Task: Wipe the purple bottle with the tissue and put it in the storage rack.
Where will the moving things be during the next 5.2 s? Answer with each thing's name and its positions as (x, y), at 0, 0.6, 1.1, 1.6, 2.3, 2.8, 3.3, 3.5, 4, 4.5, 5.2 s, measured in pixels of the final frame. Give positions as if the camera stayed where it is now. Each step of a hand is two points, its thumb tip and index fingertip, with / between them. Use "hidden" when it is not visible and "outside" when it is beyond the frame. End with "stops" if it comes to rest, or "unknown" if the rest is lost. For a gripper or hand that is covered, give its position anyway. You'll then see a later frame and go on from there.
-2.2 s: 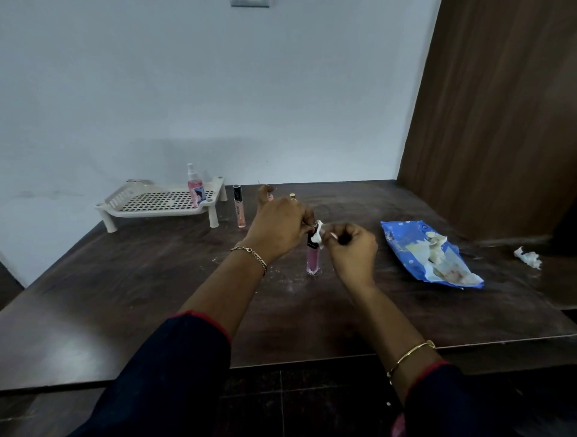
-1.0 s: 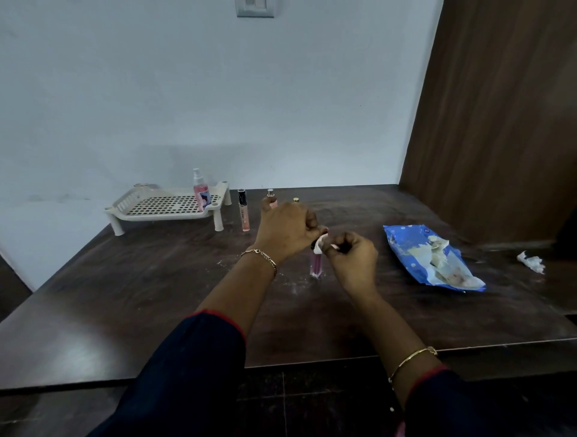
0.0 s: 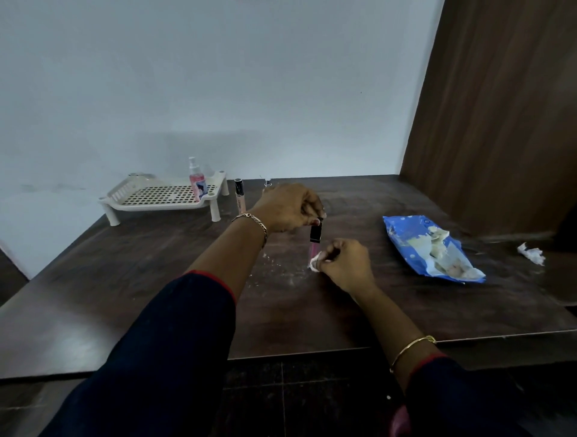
small white tissue: (316, 261) (316, 253) (318, 243) (317, 247) (319, 249) (320, 232) (319, 240) (320, 240) (317, 243) (317, 243) (331, 229)
right hand: (312, 261)/(323, 262) (314, 254)/(323, 256) (310, 246)/(319, 241) (315, 244)/(320, 241) (317, 243)/(322, 243) (317, 234)/(322, 228) (313, 242)/(321, 237) (315, 243)/(325, 240) (312, 244)/(322, 236) (313, 245)/(321, 236) (335, 226)/(338, 225)

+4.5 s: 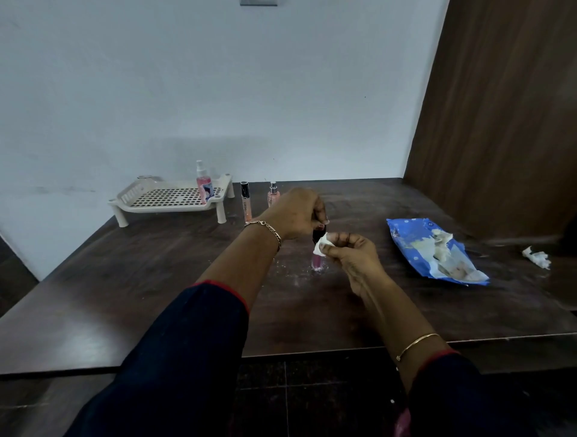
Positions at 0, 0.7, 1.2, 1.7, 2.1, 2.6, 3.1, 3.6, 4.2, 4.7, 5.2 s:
purple lip gloss bottle with black cap: (318, 250) (321, 248) (318, 252) (319, 247) (318, 251) (317, 250) (318, 247) (317, 242) (318, 248) (307, 248) (300, 251)
small white tissue: (322, 245) (336, 231) (321, 243) (319, 268) (320, 245) (321, 247) (334, 253) (322, 254) (318, 237) (310, 248) (312, 237)
left hand: (320, 225)/(324, 222) (316, 225)/(325, 224) (311, 221)/(321, 217) (311, 222)/(321, 220) (310, 224)/(321, 223) (308, 223)/(321, 223) (309, 223)/(320, 222) (310, 225)/(320, 223) (302, 220)/(318, 207) (314, 265)/(304, 255) (295, 260)/(286, 255)
right hand: (318, 247)/(325, 238) (339, 229)/(343, 228) (318, 242)/(325, 242) (317, 265)/(326, 266) (317, 240)/(326, 240) (317, 245)/(325, 241) (334, 252)/(340, 249) (316, 251)/(322, 243) (322, 229)/(327, 235) (314, 241)/(316, 234) (316, 233)/(319, 223)

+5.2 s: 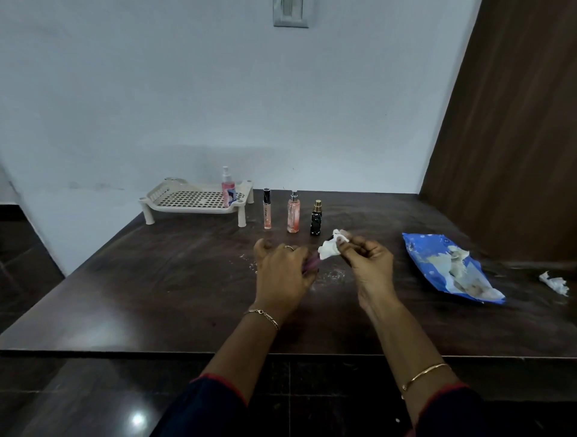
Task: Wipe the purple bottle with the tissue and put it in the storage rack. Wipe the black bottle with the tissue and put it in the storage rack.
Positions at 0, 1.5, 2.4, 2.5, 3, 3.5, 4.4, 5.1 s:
purple lip gloss bottle with black cap: (320, 258) (284, 240) (210, 183) (211, 186) (215, 189) stops
black bottle with gold top: (316, 220) (316, 220) (316, 220) (316, 220) (316, 220) (316, 220) (317, 221) (324, 265)
small white tissue: (332, 245) (296, 216) (250, 216) (251, 217) (257, 220) (296, 229) (345, 231) (347, 260)
left hand: (315, 266)/(306, 260) (287, 249)/(275, 249) (219, 193)/(211, 190) (220, 195)/(212, 192) (219, 198)/(203, 186) (265, 178)/(253, 159) (316, 204)/(316, 202) (327, 241)/(329, 238)
right hand: (337, 241)/(340, 232) (298, 219)/(305, 224) (253, 214)/(252, 216) (255, 215)/(254, 216) (261, 218)/(259, 219) (298, 228)/(298, 230) (351, 229)/(352, 230) (349, 262)/(353, 261)

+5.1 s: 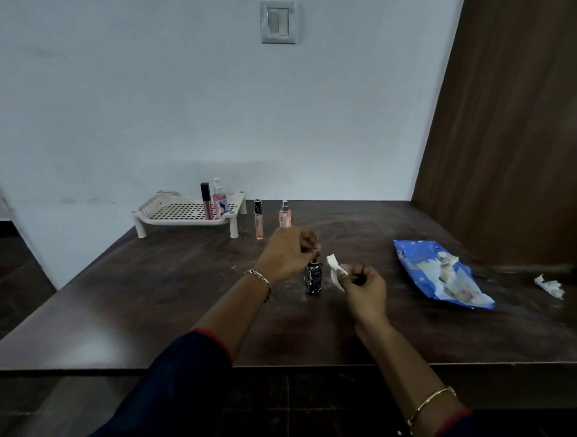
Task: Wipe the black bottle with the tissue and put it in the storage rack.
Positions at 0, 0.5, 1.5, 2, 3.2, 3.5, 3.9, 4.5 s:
small white tissue: (336, 269) (320, 272) (307, 274) (317, 292) (305, 284) (305, 296) (313, 300) (317, 281)
right hand: (338, 271)/(342, 270) (336, 278)/(328, 275) (327, 278)/(316, 272) (332, 297)/(326, 294) (316, 293)/(309, 285) (313, 305)/(305, 301) (319, 301)/(312, 302) (320, 276)/(315, 267)

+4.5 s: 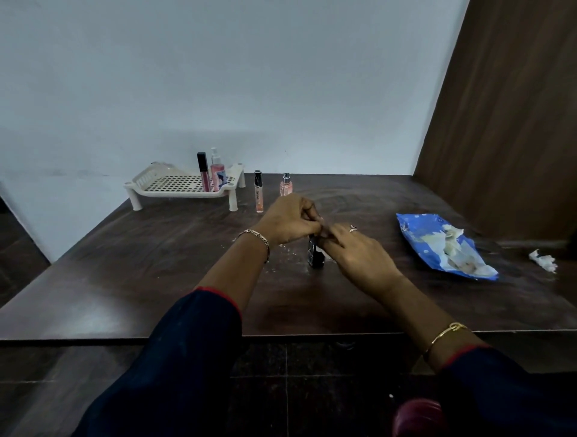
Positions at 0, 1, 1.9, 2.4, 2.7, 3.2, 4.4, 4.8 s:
small white tissue: (322, 251) (361, 246) (325, 259) (325, 264) (343, 246) (318, 253) (336, 255) (318, 256)
right hand: (325, 247)/(320, 238) (367, 244)/(366, 237) (315, 260)/(332, 262) (317, 266)/(331, 262) (341, 249)/(348, 244) (326, 263)/(317, 256) (344, 265)/(333, 253) (322, 259)/(313, 251)

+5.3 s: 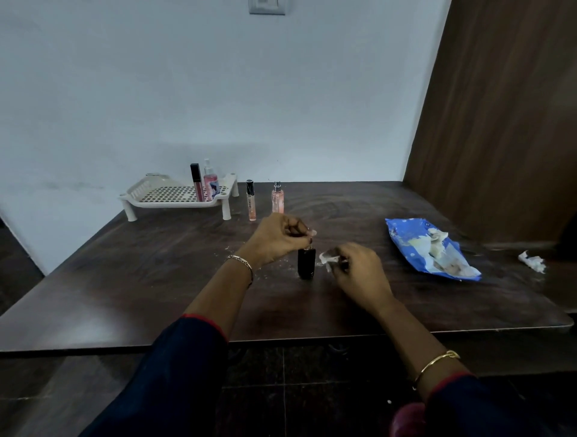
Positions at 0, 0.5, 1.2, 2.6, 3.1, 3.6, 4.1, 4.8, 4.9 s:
small white tissue: (328, 259) (320, 257) (302, 260) (306, 248) (310, 268) (309, 256) (311, 278) (320, 287) (332, 276)
left hand: (310, 242)/(312, 239) (303, 241)/(302, 235) (314, 235)/(307, 232) (286, 240)/(286, 230) (291, 241)/(293, 233) (306, 244)/(308, 233) stops
right hand: (332, 263)/(330, 258) (327, 252)/(319, 253) (305, 262)/(307, 262) (313, 253)/(304, 247) (322, 274)/(305, 267) (319, 260)/(309, 250) (319, 287)/(312, 279) (330, 288)/(320, 281) (342, 280)/(334, 267)

